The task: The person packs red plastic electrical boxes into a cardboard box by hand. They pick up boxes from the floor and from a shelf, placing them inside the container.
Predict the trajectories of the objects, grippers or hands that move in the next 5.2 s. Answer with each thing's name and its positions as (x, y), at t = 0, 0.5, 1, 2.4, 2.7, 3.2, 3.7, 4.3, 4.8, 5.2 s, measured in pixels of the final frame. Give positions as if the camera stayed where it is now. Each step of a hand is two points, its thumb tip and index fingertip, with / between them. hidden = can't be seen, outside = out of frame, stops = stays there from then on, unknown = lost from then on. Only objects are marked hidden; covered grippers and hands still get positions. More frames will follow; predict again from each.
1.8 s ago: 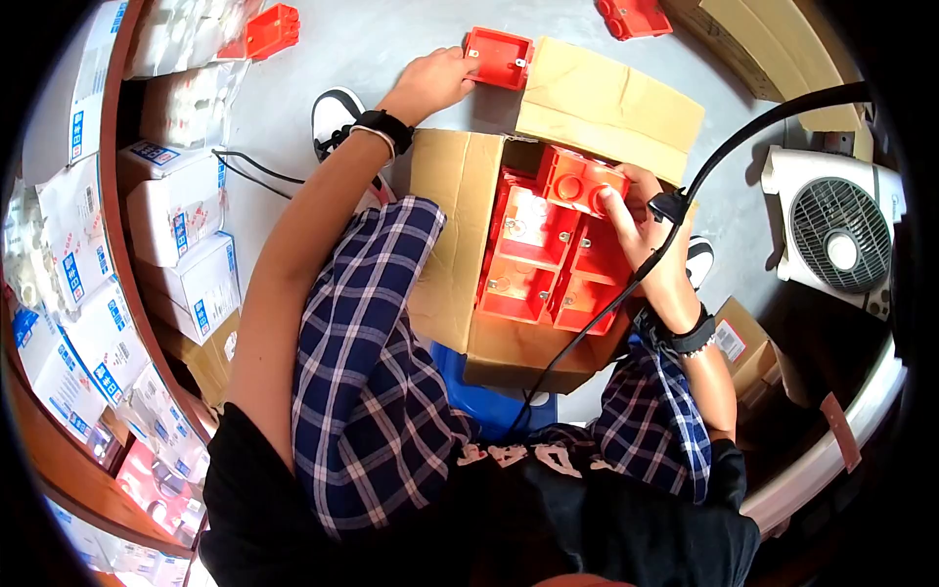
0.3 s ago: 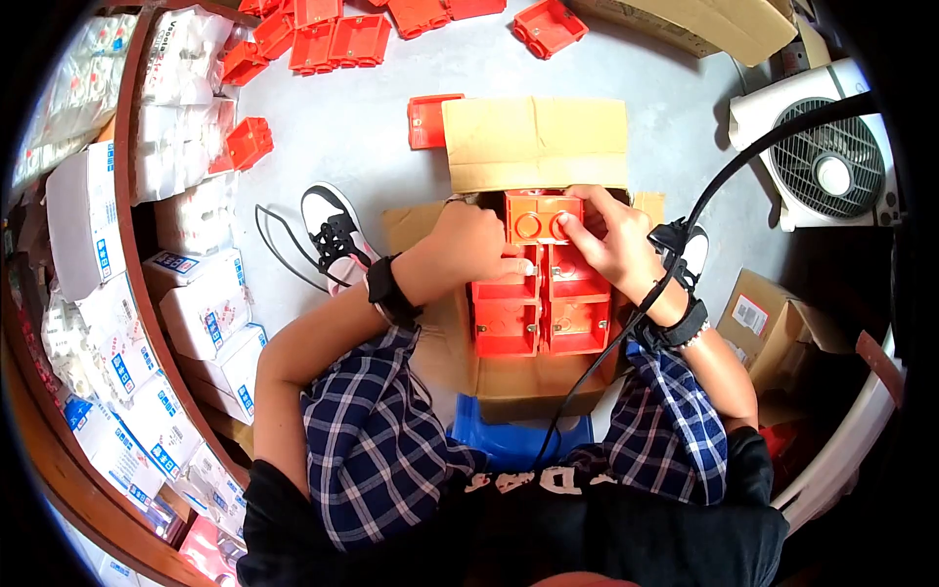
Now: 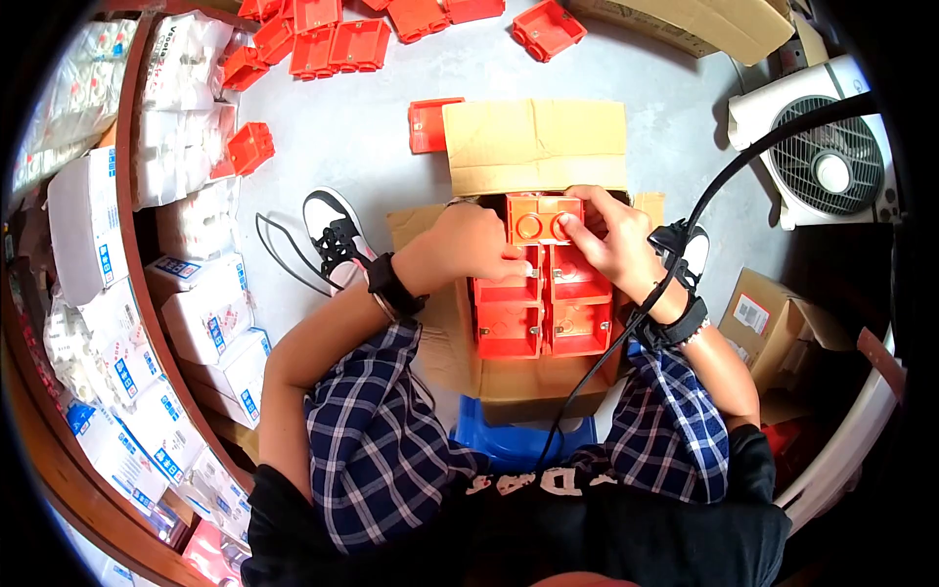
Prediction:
red plastic electrical box: (544, 219) (539, 221) (540, 219) (573, 224) (567, 217) (558, 221) (564, 239) (575, 254) (585, 229) (580, 217)
red plastic electrical box: (433, 125) (433, 125) (433, 125) (434, 135) (433, 138) (422, 140) (433, 162) (497, 258) (506, 239) (511, 225)
left hand: (525, 268)/(493, 249) (492, 260)/(482, 243) (518, 256)/(480, 244) (420, 160)/(414, 109) (418, 165)/(409, 115) (412, 167)/(396, 119) (416, 211)/(400, 121) (479, 297)/(486, 214) (489, 260)/(492, 210) (494, 232)/(495, 219)
right hand: (566, 213)/(571, 191) (560, 214)/(565, 188) (562, 217)/(568, 190) (610, 229)/(613, 201) (593, 226)/(599, 192) (585, 222)/(592, 196) (600, 262)/(609, 237) (608, 289)/(613, 280) (624, 226)/(621, 217) (610, 211)/(608, 190)

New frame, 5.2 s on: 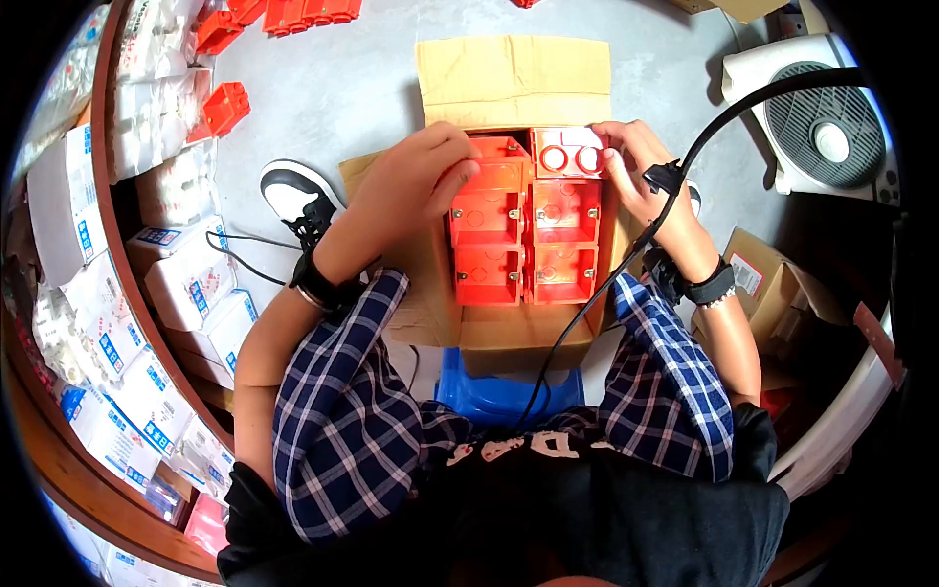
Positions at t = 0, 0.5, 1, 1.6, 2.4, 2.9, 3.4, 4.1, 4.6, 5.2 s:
red plastic electrical box: (569, 154) (570, 158) (568, 158) (563, 157) (651, 139) (594, 159) (570, 152) (565, 148) (558, 150) (548, 148)
red plastic electrical box: (491, 163) (489, 151) (487, 147) (488, 146) (482, 138) hidden hidden (476, 139) stops
left hand: (471, 169)/(472, 155) (469, 165)/(480, 142) (505, 191)/(501, 151) (524, 195)/(487, 150) (548, 193)/(533, 155) (537, 186)/(504, 164) (539, 187)/(501, 161) (528, 187)/(501, 162) (523, 201)/(512, 169) (517, 216)/(515, 165)
right hand: (603, 149)/(601, 126) (593, 178)/(598, 129) (598, 178)/(599, 131) (596, 182)/(591, 130) (643, 169)/(677, 110) (609, 196)/(622, 145) (590, 176)/(576, 122) (589, 166)/(571, 113) (585, 172)/(565, 118) (578, 158)/(561, 125)

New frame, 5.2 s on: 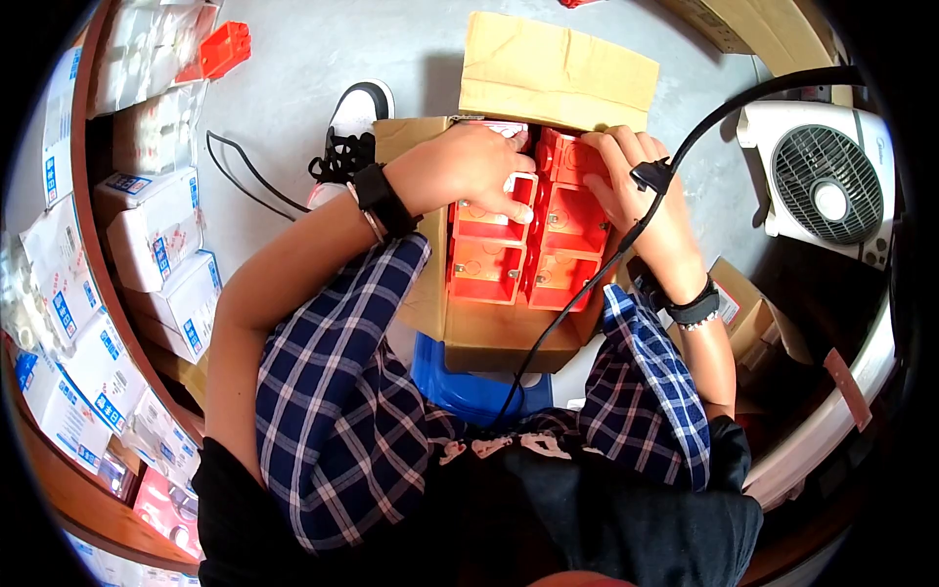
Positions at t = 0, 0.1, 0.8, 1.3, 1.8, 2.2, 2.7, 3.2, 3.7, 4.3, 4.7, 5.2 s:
left hand: (524, 216)/(525, 164) (529, 214)/(530, 159) (521, 204)/(511, 159) (528, 208)/(511, 157) (545, 204)/(516, 165) (552, 196)/(531, 174) (584, 210)/(528, 170) (519, 180)/(489, 153) (534, 188)/(512, 159) (560, 197)/(557, 169) (541, 188)/(530, 154) (530, 179)/(500, 159)
right hand: (600, 173)/(593, 138) (596, 170)/(591, 140) (568, 180)/(573, 147) (586, 185)/(590, 169) (586, 210)/(584, 173) (583, 208)/(581, 176) (641, 193)/(647, 179) (655, 190)/(657, 186) (651, 190)/(655, 186) (582, 238)/(592, 220) (561, 250)/(564, 241) (564, 268)/(566, 264)

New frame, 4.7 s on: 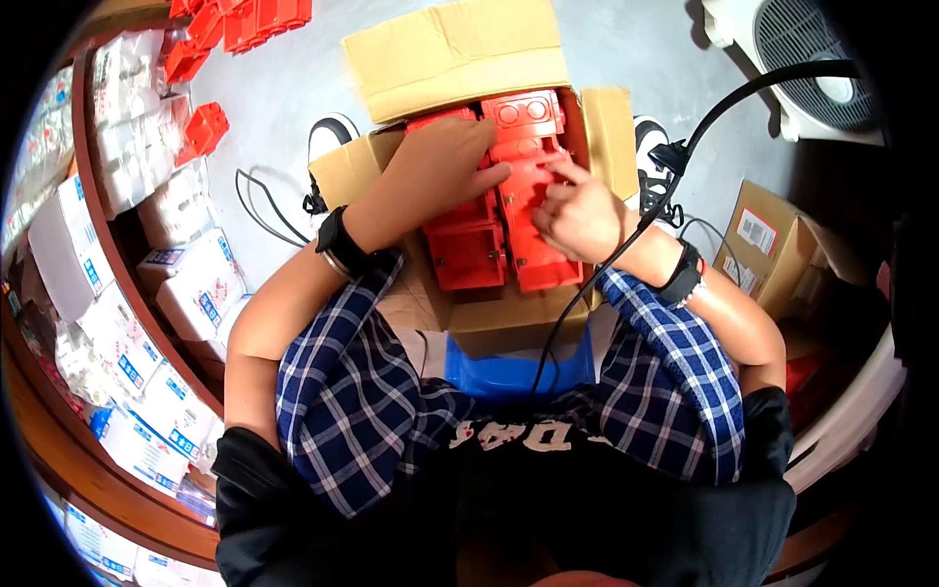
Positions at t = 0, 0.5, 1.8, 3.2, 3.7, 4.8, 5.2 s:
red plastic electrical box: (522, 116) (522, 116) (522, 116) (513, 126) (543, 138) (410, 21) (433, 34)
left hand: (503, 167)/(481, 138) (493, 161)/(464, 149) (498, 151)/(472, 132) (473, 134)/(462, 134) (488, 143)/(486, 119) (350, 71)/(368, 37) (371, 74)/(385, 42)
right hand: (550, 222)/(550, 213) (558, 240)/(558, 235) (539, 153)/(533, 122) (589, 124)/(584, 104) (610, 124)/(600, 100) (513, 129)/(535, 136) (517, 120)/(543, 132)

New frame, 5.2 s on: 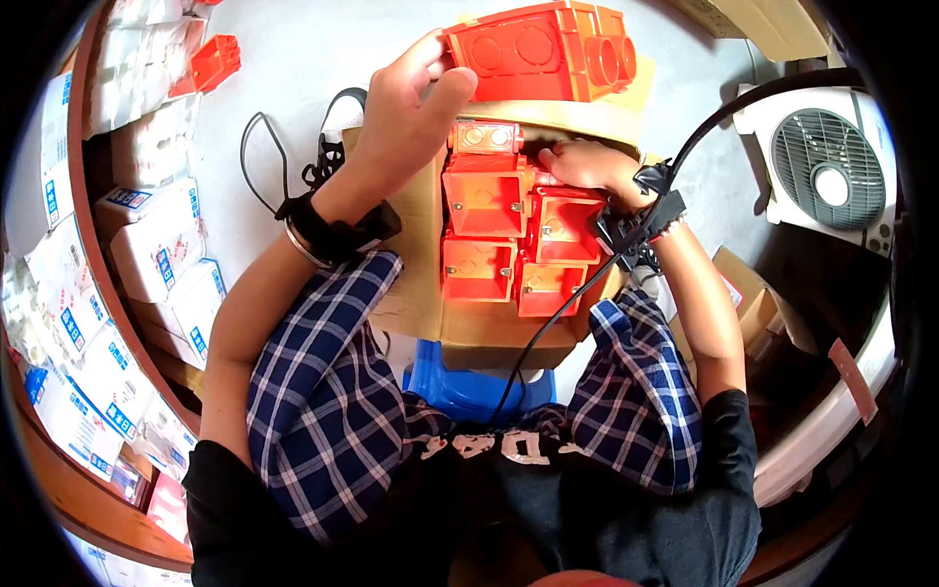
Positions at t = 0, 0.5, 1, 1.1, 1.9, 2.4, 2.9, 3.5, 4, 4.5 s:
red plastic electrical box: (538, 54) (541, 70) (572, 157) (575, 157) (578, 171) (572, 166) (567, 159) (567, 155) (565, 145) (564, 146)
left hand: (465, 66)/(480, 39) (470, 73)/(480, 50) (530, 162)/(520, 132) (532, 169)/(521, 136) (536, 180)/(520, 156) (531, 172)/(516, 142) (498, 184)/(505, 157) (522, 173)/(516, 136) (530, 154)/(506, 143) (525, 148)/(505, 140)
right hand: (538, 144)/(552, 160) (546, 143)/(550, 145) (617, 205)/(639, 135) (611, 208)/(633, 138) (600, 212)/(619, 150) (597, 199)/(618, 148) (593, 186)/(611, 138) (605, 182)/(614, 149) (603, 169)/(612, 145) (609, 168)/(617, 153)

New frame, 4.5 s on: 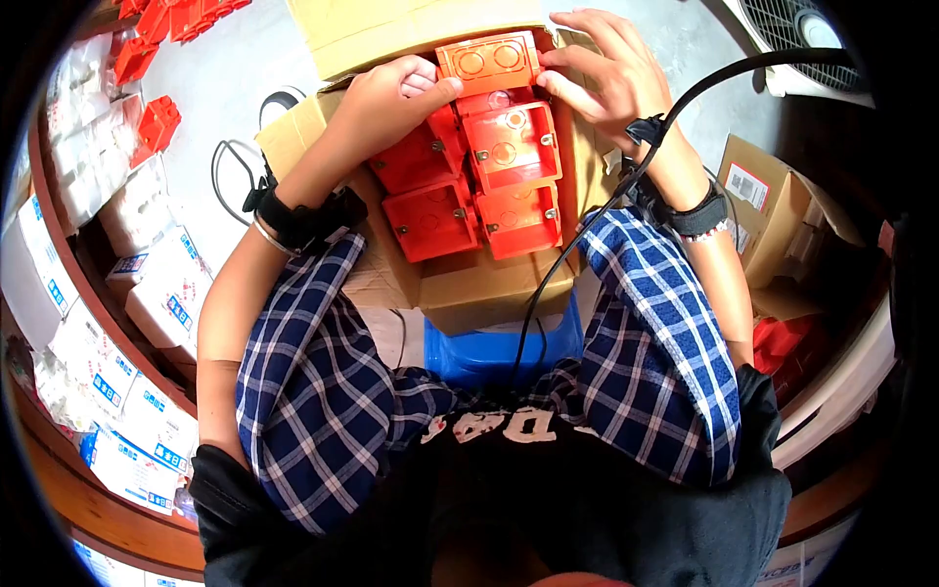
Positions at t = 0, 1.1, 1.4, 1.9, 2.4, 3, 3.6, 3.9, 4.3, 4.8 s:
red plastic electrical box: (489, 65) (480, 57) (455, 65) (473, 58) (464, 62) (492, 59) (499, 67) (485, 90) (309, 2) (323, 22)
left hand: (450, 83)/(431, 83) (436, 122)/(410, 93) (442, 132)/(410, 91) (449, 139)/(409, 100) (464, 107)/(434, 75) (479, 64)/(446, 75) (465, 82)/(446, 70) (425, 92)/(422, 69) (213, 69)/(261, 41) (236, 73)/(283, 40)
right hand: (549, 70)/(555, 50) (489, 89)/(453, 70) (481, 86)/(444, 58) (486, 73)/(451, 51) (503, 84)/(456, 52) (552, 96)/(537, 68) (551, 100)/(533, 71) (596, 80)/(581, 47) (506, 103)/(485, 56) (507, 103)/(508, 101)

